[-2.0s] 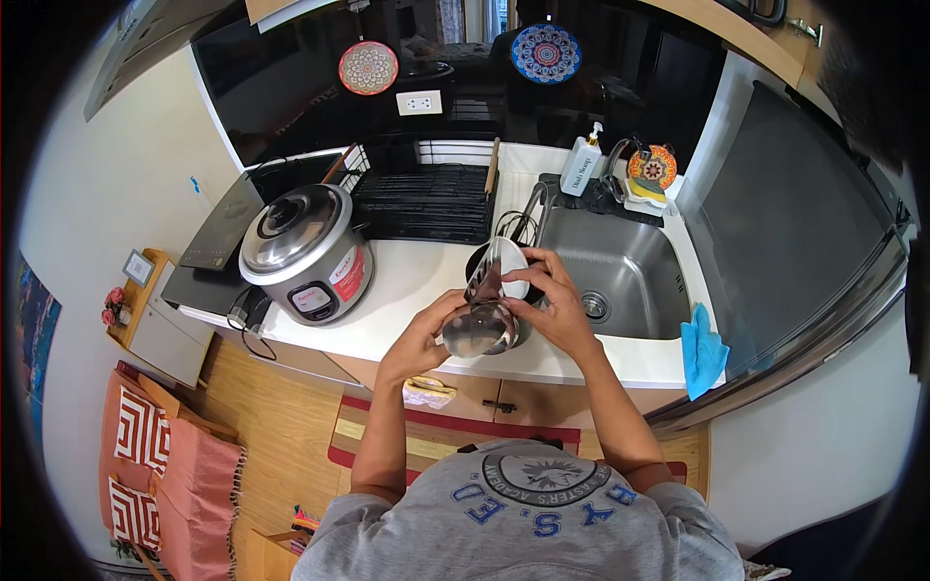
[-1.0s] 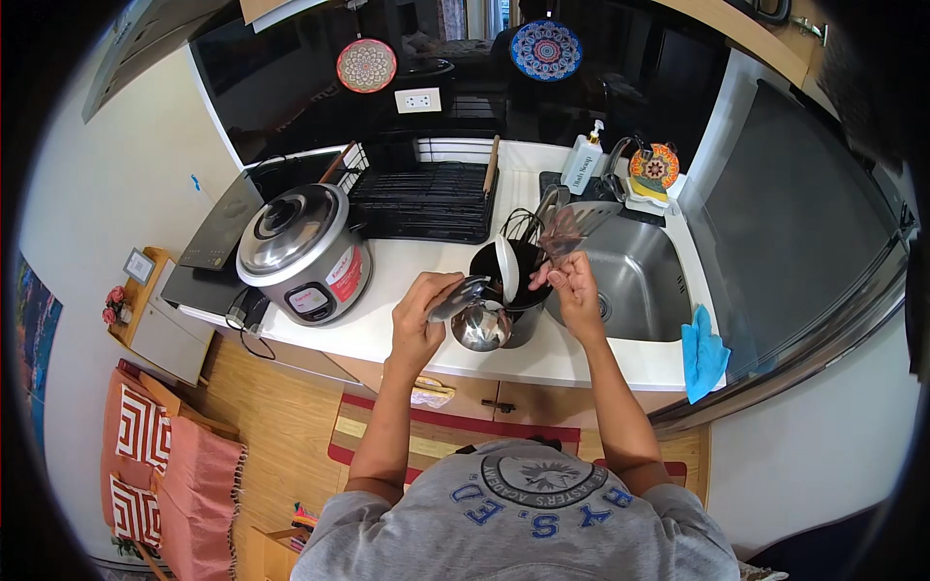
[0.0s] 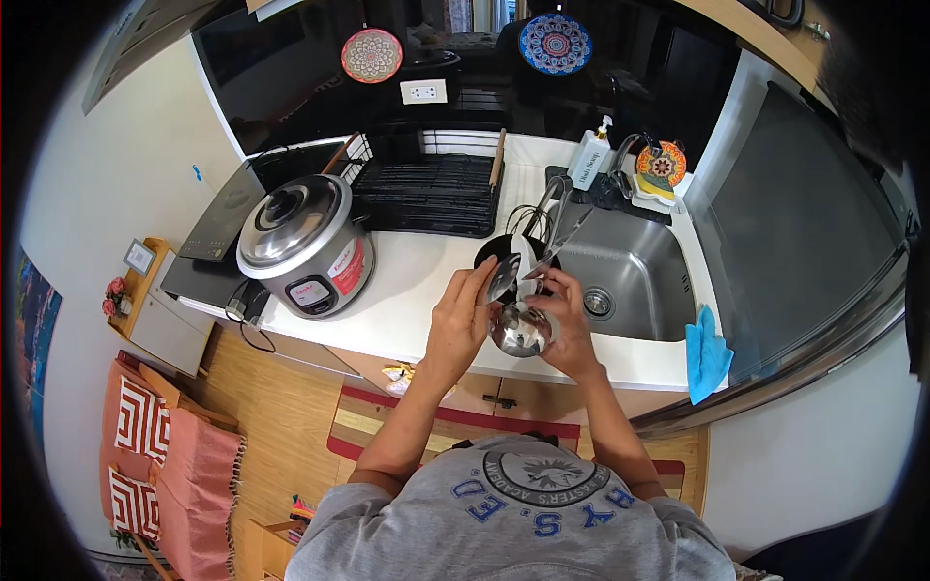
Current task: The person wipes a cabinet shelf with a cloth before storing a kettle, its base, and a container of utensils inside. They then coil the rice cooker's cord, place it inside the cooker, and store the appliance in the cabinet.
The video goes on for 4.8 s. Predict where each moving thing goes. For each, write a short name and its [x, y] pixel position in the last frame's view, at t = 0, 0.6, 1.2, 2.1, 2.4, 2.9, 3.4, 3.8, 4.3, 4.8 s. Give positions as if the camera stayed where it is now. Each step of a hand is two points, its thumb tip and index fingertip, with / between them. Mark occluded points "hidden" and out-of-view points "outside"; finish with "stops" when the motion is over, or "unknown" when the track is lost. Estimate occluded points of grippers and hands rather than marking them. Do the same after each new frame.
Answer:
black utensil holder: [511, 279] [511, 279] [511, 279] [511, 279] [511, 279] [511, 279] [511, 279] [511, 279] [511, 279] [529, 287]
slotted metal spatula: [564, 238] [564, 238] [564, 238] [547, 256] [539, 265] [517, 277] [566, 266] [576, 257] stops
large steel serving spoon: [503, 277] [484, 302] [497, 337] [495, 337] [495, 337] [495, 337] [495, 337] [495, 337] [495, 337] [506, 334]
steel ladle: [520, 328] [551, 305] [549, 336] [536, 336] [536, 336] [536, 336] [536, 336] [536, 336] [536, 336] [548, 335]
left hand: [481, 297]/[493, 262] [459, 300]/[491, 274] [501, 333]/[505, 301] [484, 291]/[488, 259] [507, 268]/[512, 246] [503, 265]/[510, 247] [501, 271]/[506, 252] [498, 276]/[498, 249] [474, 303]/[465, 250] [507, 314]/[488, 253]
right hand: [530, 320]/[538, 293] [559, 292]/[553, 274] [569, 343]/[554, 307] [558, 258]/[559, 252] [548, 285]/[547, 261] [529, 302]/[533, 288] [550, 291]/[558, 285] [546, 300]/[562, 285] [544, 330]/[574, 271] [512, 332]/[558, 277]

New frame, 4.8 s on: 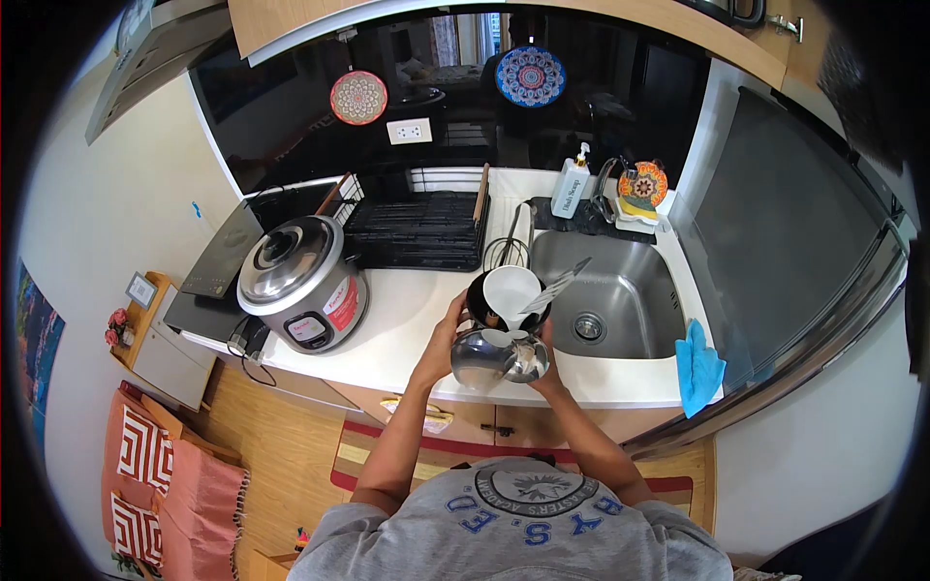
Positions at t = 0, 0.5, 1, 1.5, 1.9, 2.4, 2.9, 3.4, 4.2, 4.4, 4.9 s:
black utensil holder: [504, 315] [593, 275] [636, 188] [648, 166] [663, 152] [718, 47] hidden hidden hidden hidden hidden
slotted metal spatula: [557, 286] [643, 111] [654, 7] outside outside hidden hidden hidden hidden hidden hidden
large steel serving spoon: [481, 359] [527, 200] [566, 26] [590, 2] outside hidden hidden hidden hidden hidden hidden
steel ladle: [526, 359] [603, 243] [642, 107] [659, 82] [682, 67] hidden hidden hidden hidden hidden hidden
white rice paddle: [511, 292] [590, 162] [630, 70] [647, 48] [664, 39] hidden hidden hidden hidden hidden hidden
left hand: [491, 342]/[471, 285] [529, 242]/[533, 169] unknown
right hand: [499, 360]/[541, 305] [556, 293]/[635, 228] [586, 217]/[683, 161] [595, 194]/[694, 150] [610, 182]/[702, 141] [683, 66]/[731, 38] unknown

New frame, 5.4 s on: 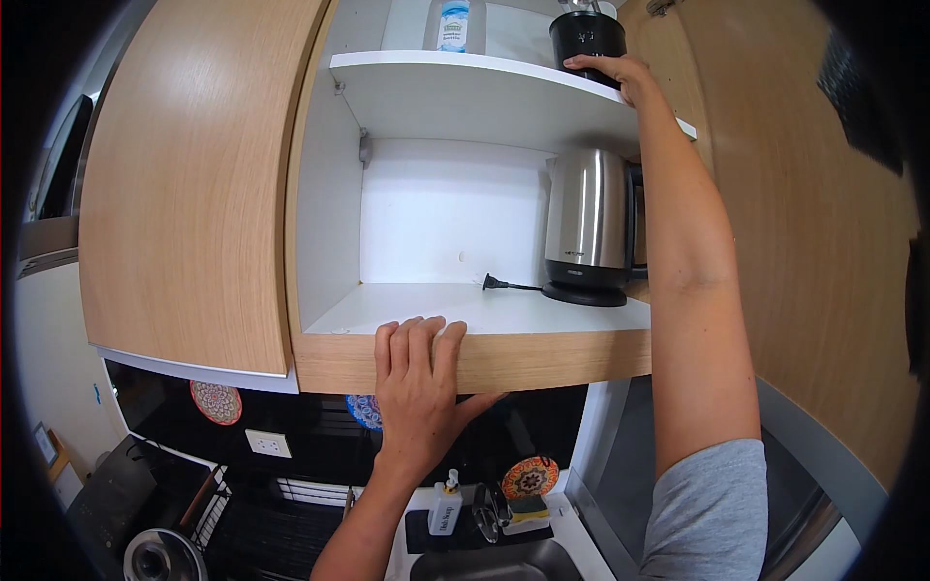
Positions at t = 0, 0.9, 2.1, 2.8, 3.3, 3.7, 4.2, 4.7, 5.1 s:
clear plastic bottle with blue label: [455, 25] [455, 25] [451, 21] [448, 17] [447, 16] [369, 28] hidden hidden hidden
silver rice cooker: [166, 572] [166, 572] [166, 572] [166, 572] [166, 572] [166, 572] [166, 572] [166, 572] outside
steel lid with black knob: [161, 561] [161, 561] [161, 561] [161, 561] [161, 561] [161, 561] [161, 561] [161, 561] [176, 578]
left hand: [493, 390]/[459, 329] [491, 390]/[460, 329] [497, 390]/[455, 328] [489, 389]/[450, 324] [486, 390]/[450, 326] [481, 400]/[452, 338] outside unknown
right hand: [566, 64]/[588, 65] [565, 78]/[588, 82] [440, 39]/[493, 38] [462, 66]/[468, 59] [450, 68]/[469, 57] [352, 112]/[388, 82] [445, 571]/[441, 563] outside outside

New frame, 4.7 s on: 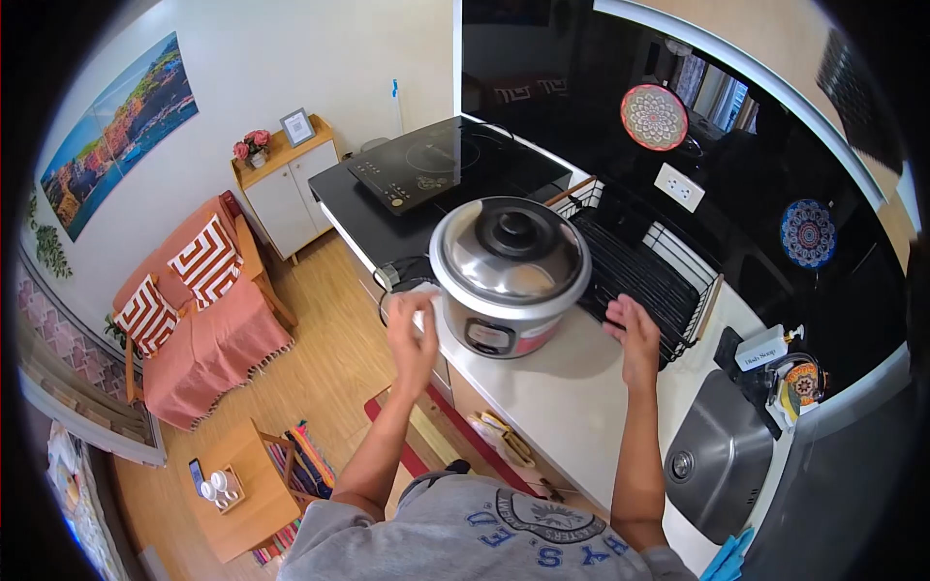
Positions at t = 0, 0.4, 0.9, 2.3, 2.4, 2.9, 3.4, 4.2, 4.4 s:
silver rice cooker: [507, 286] [512, 292] [579, 343] stops
steel lid with black knob: [510, 247] [521, 260] [593, 319] [634, 452] [634, 451] [634, 462] stops
green drinking glass: hidden hidden hidden [606, 341] [608, 320] [645, 491] hidden hidden hidden
left hand: [433, 308]/[435, 294] [417, 249]/[430, 253] [494, 288]/[502, 285] [586, 355]/[617, 323] [613, 329]/[625, 306] [690, 444]/[684, 488] outside unknown
right hand: [627, 304]/[617, 304] [602, 299]/[594, 296] [672, 367]/[668, 360] [634, 450]/[655, 440] [633, 449]/[653, 441] [583, 566]/[700, 543] unknown

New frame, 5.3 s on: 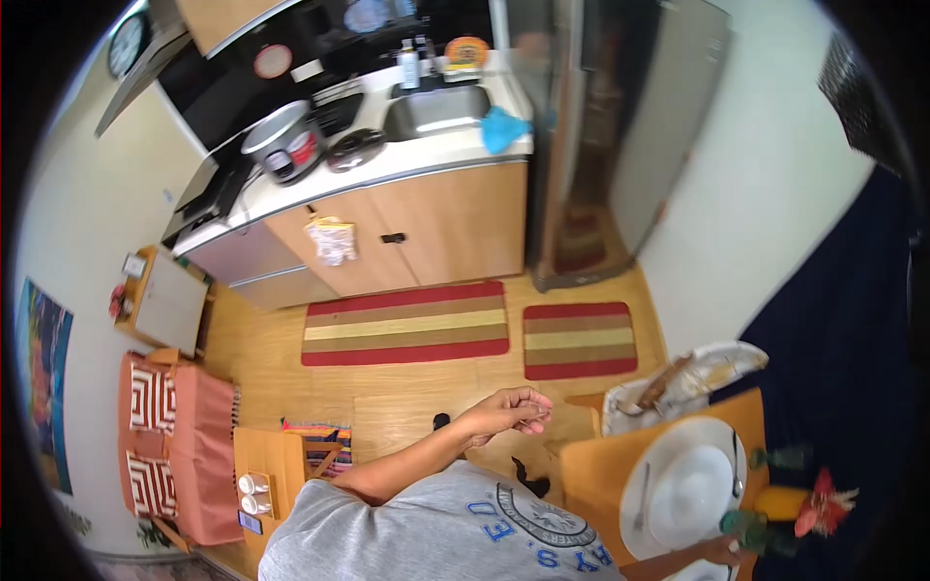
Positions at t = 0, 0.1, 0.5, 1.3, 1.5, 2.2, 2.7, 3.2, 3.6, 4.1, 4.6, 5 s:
steel lid with black knob: [355, 150] [355, 150] [355, 150] [337, 143] stops
black power cord: [241, 200] [241, 200] [241, 200] [241, 200] [237, 215] [256, 226] [246, 223] [245, 225] [245, 223] [243, 220] [248, 207] [178, 206]
left hand: [540, 409]/[548, 408] [479, 373]/[489, 372] [315, 252]/[324, 249] [255, 190]/[260, 191] [248, 170]/[250, 169] [266, 182]/[270, 184] [257, 187]/[260, 185] [257, 190]/[260, 188] [256, 191]/[261, 184] [255, 182]/[257, 183] [234, 185]/[237, 190] [164, 165]/[174, 167]
right hand: [743, 525]/[749, 542] [747, 509]/[753, 527] [517, 208]/[523, 201] [342, 142]/[347, 132] [279, 103]/[279, 98] [241, 156]/[244, 158] [240, 161]/[241, 162] [240, 164]/[241, 166] [239, 164]/[239, 166] [240, 160]/[240, 163] [239, 161]/[239, 162] [189, 187]/[186, 181]

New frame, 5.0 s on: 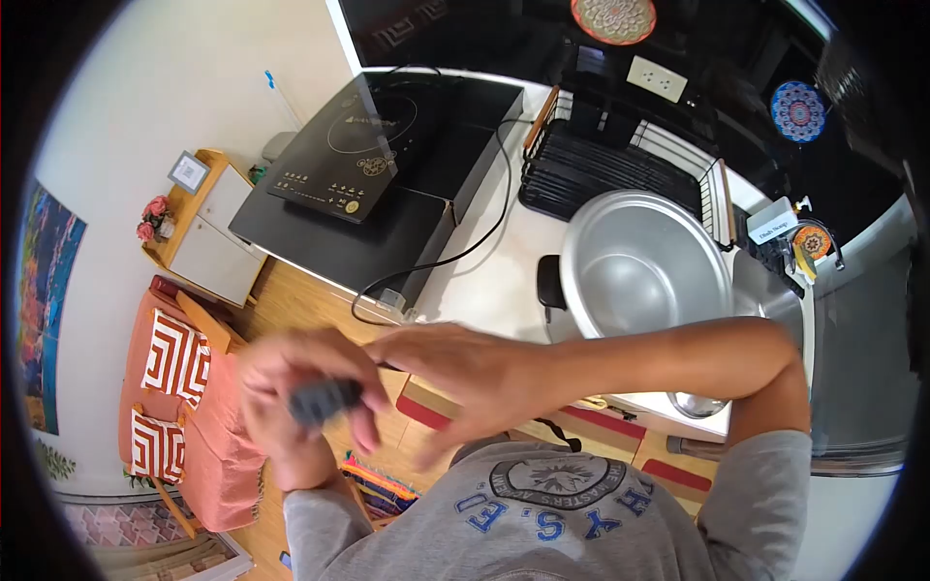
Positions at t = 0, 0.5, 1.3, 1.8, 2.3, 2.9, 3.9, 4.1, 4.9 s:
black power cord: [331, 399] [423, 557] outside outside outside outside [712, 580] [734, 544] [775, 284]
left hand: [279, 374]/[346, 372] outside unknown
right hand: [426, 456]/[374, 347] [477, 480]/[479, 473] outside outside/[683, 580] outside/[551, 576] outside [760, 500]/[726, 492] [763, 485]/[757, 466] [775, 254]/[772, 246]

